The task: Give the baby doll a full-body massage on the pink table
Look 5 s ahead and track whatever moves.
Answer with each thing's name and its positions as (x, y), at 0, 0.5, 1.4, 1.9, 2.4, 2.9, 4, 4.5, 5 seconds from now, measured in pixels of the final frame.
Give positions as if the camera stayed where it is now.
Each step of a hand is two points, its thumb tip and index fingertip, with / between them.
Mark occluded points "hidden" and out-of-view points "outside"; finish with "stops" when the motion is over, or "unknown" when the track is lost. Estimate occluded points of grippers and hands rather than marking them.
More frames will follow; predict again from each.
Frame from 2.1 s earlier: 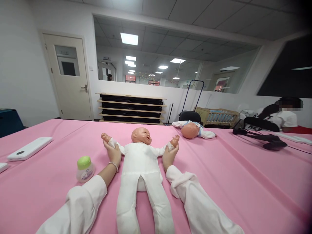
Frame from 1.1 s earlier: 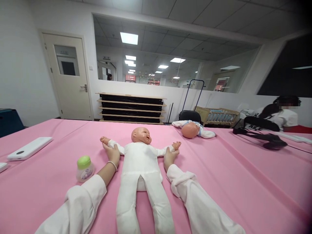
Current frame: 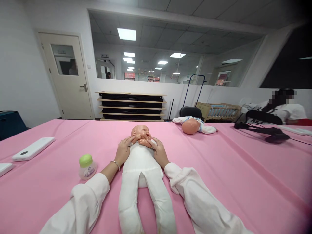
left hand: (127, 147)/(135, 137) (115, 142)/(105, 139) (115, 143)/(104, 138) (120, 142)/(115, 131) (121, 143)/(117, 133) (119, 141)/(110, 133) (120, 142)/(113, 132) (127, 146)/(133, 137) (117, 144)/(111, 138)
right hand: (154, 147)/(146, 140) (170, 144)/(179, 142) (169, 143)/(178, 141) (161, 143)/(162, 134) (161, 140)/(163, 134) (167, 140)/(173, 134) (167, 142)/(175, 135) (156, 147)/(150, 138) (168, 144)/(175, 140)

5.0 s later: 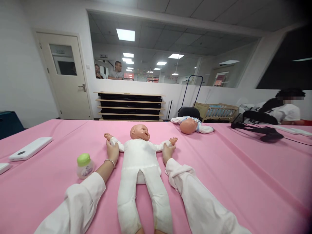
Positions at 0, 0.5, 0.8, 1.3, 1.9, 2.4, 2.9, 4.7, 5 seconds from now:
left hand: (116, 143)/(109, 138) (121, 143)/(119, 132) (126, 146)/(132, 138) (116, 143)/(108, 137) (123, 144)/(128, 135) (124, 144)/(128, 135) (115, 142)/(107, 134) (107, 140)/(97, 139) (108, 141)/(100, 138)
right hand: (166, 143)/(173, 140) (159, 143)/(161, 135) (152, 146)/(146, 138) unknown

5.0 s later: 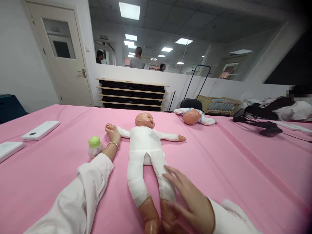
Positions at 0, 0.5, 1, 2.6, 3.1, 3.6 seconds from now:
right hand: (170, 198)/(162, 174) (166, 230)/(158, 213) (164, 227)/(154, 215) unknown

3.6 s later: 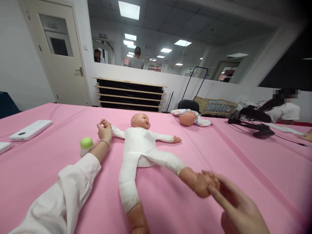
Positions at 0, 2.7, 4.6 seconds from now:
left hand: (112, 122)/(105, 120) (144, 122)/(147, 122) (108, 135)/(106, 128)
right hand: (208, 175)/(204, 166) (132, 183)/(130, 183) unknown

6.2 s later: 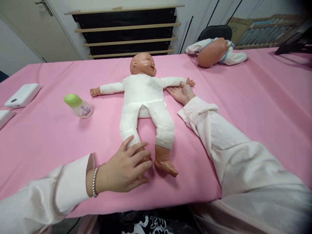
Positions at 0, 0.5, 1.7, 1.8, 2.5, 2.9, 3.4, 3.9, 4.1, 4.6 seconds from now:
left hand: (148, 177)/(152, 163) (141, 168)/(141, 160) (113, 169)/(114, 159) (99, 164)/(103, 153) (151, 90)/(167, 93) (166, 110)/(171, 113) (136, 108)/(141, 95) (152, 162)/(154, 156) (154, 163)/(155, 157) (153, 160)/(153, 155)
right hand: (179, 81)/(171, 80) (189, 80)/(190, 73) (196, 74)/(194, 69) (196, 69)/(193, 64) (142, 76)/(139, 72) (142, 78)/(139, 73) (176, 63)/(171, 59) (189, 74)/(190, 73) stops

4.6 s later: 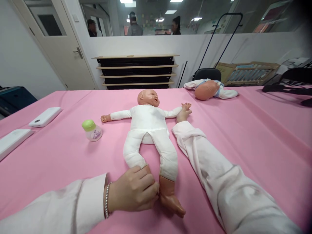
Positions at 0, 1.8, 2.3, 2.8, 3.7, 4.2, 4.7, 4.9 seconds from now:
baby doll in white bodysuit: (148, 125) (149, 126) (152, 125) (156, 124) (150, 125) (150, 125) (153, 124) (155, 122)
right hand: (186, 106)/(187, 106) (178, 96)/(180, 91) (150, 109)/(145, 105) unknown

